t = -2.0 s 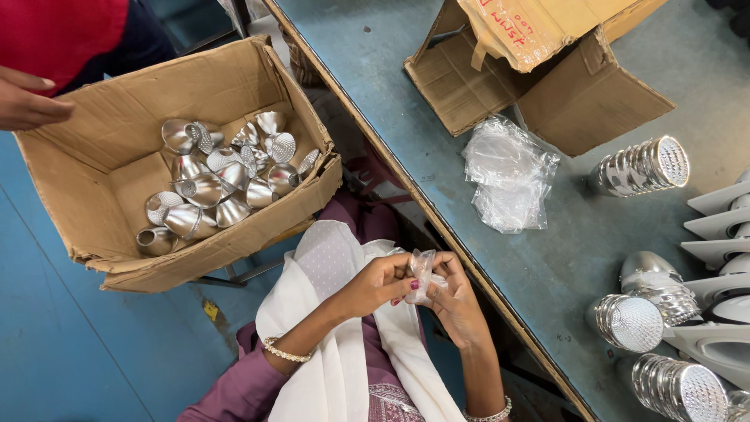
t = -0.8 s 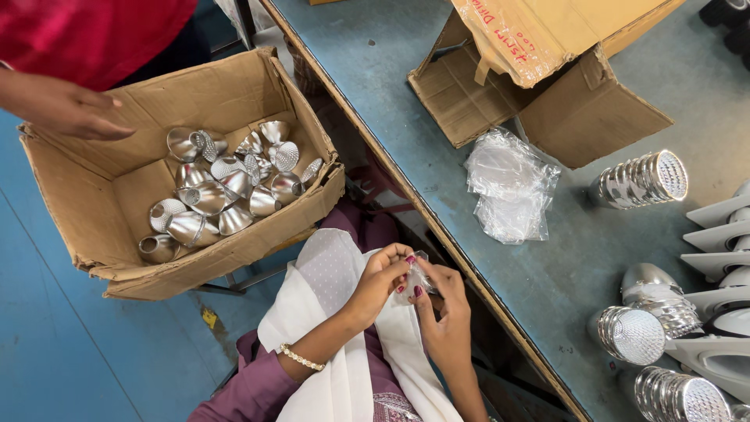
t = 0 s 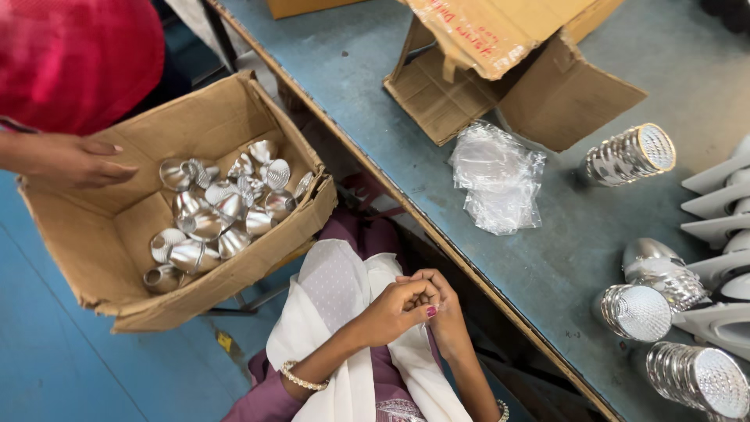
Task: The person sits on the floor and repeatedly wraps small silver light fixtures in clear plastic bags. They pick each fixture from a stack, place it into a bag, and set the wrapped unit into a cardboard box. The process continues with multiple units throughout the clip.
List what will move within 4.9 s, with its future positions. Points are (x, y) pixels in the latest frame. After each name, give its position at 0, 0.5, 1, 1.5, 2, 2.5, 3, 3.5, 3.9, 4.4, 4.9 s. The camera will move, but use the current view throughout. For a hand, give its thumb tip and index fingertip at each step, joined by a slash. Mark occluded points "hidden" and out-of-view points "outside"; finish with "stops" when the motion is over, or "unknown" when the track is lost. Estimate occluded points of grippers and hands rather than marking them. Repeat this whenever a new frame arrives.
crumpled clear plastic bag: (420, 300) (439, 279) (428, 272) (425, 160) hidden hidden hidden hidden hidden hidden hidden
small clear plastic bag: hidden hidden hidden hidden (488, 164) (490, 158) (458, 131) (448, 259) (442, 335) outside (528, 410)
clear round lens disc: hidden hidden hidden hidden hidden (489, 158) (457, 131) (447, 259) (439, 332) outside (522, 407)
left hand: (434, 312)/(433, 310) (425, 285)/(416, 272) (426, 276)/(411, 258) (396, 166)/(396, 167) (467, 84)/(476, 63) (488, 173)/(482, 159) (447, 124)/(453, 137) (421, 237)/(446, 242) (411, 307)/(431, 308) (500, 389)/(511, 370) (474, 368)/(484, 367)
right hand: (415, 292)/(414, 281) (425, 287)/(447, 267) (431, 308)/(439, 247) (531, 267)/(544, 249) (544, 274)/(545, 262) (548, 271)/(543, 261) (538, 274)/(532, 266) (517, 293)/(510, 283) (475, 358)/(467, 352) outside outside

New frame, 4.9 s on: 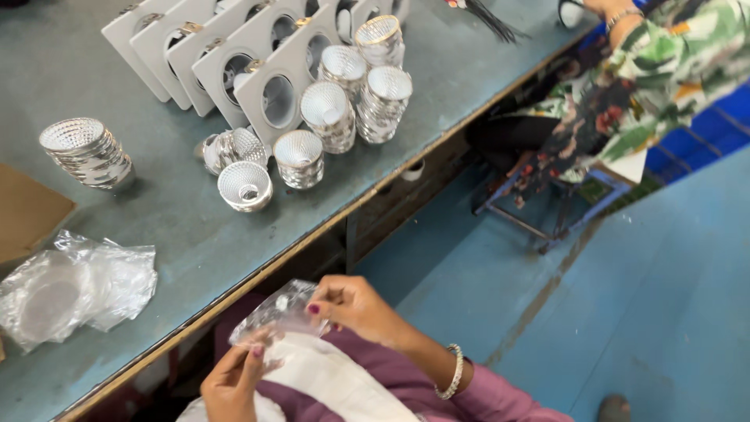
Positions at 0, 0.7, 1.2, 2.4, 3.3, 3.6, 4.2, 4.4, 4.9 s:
small clear plastic bag: (281, 314) (296, 318) (278, 321) (257, 371) (194, 373) (192, 370) (200, 387) (200, 383) (204, 364)
clear round lens disc: (284, 315) (299, 323) (306, 294) (243, 330) (238, 321) (236, 335) (239, 336) (239, 336) (254, 303)
left hand: (258, 349)/(263, 335) (282, 317)/(292, 312) (280, 304)/(287, 310) (251, 344)/(259, 342) (206, 354)/(224, 334) (216, 345)/(225, 333) (202, 353)/(225, 339) (220, 355)/(228, 342) (226, 339)/(233, 332)
right hand: (313, 307)/(314, 311) (311, 329)/(312, 318) (330, 285)/(318, 275) (242, 368)/(223, 301) (230, 367)/(221, 288) (233, 380)/(216, 304) (232, 380)/(224, 302) (233, 380)/(223, 303) (240, 337)/(239, 265)

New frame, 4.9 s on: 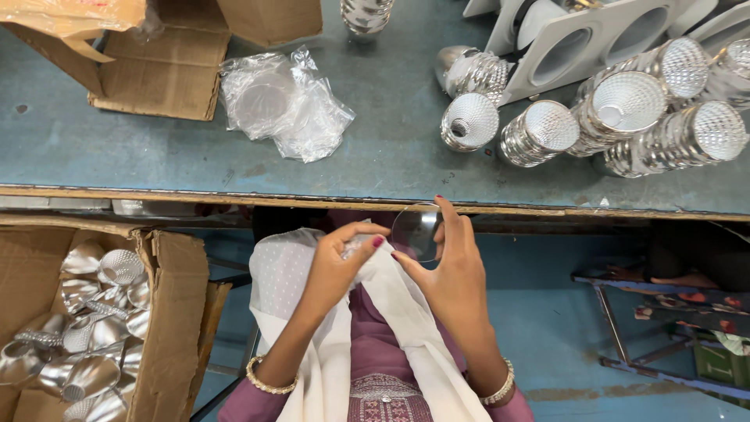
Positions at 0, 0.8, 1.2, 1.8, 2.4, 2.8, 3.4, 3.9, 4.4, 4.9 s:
small clear plastic bag: (349, 251) (319, 149) (313, 145) (318, 149) (415, 226) (362, 234) (282, 256) (282, 267) hidden hidden
clear round lens disc: (418, 233) (352, 101) (352, 101) hidden hidden hidden hidden hidden hidden hidden
silver reflector cup: (471, 121) (471, 121) (471, 121) (471, 121) (471, 121) (471, 121) (456, 111) (439, 120) (315, 253) (317, 276)
left hand: (375, 243)/(381, 240) (329, 124)/(331, 121) (325, 126)/(328, 125) (331, 134)/(331, 140) (434, 230)/(433, 213) (351, 208)/(350, 212) (278, 234)/(296, 241) (280, 236)/(299, 222) (309, 261)/(330, 223) (291, 266)/(330, 241)
right hand: (394, 256)/(439, 195) (456, 184)/(457, 196) (453, 186)/(455, 194) (452, 185)/(455, 192) (440, 220)/(432, 185) (406, 226)/(399, 195) (434, 126)/(473, 77) (404, 143)/(450, 94) (297, 287)/(340, 206) (316, 335)/(307, 237)

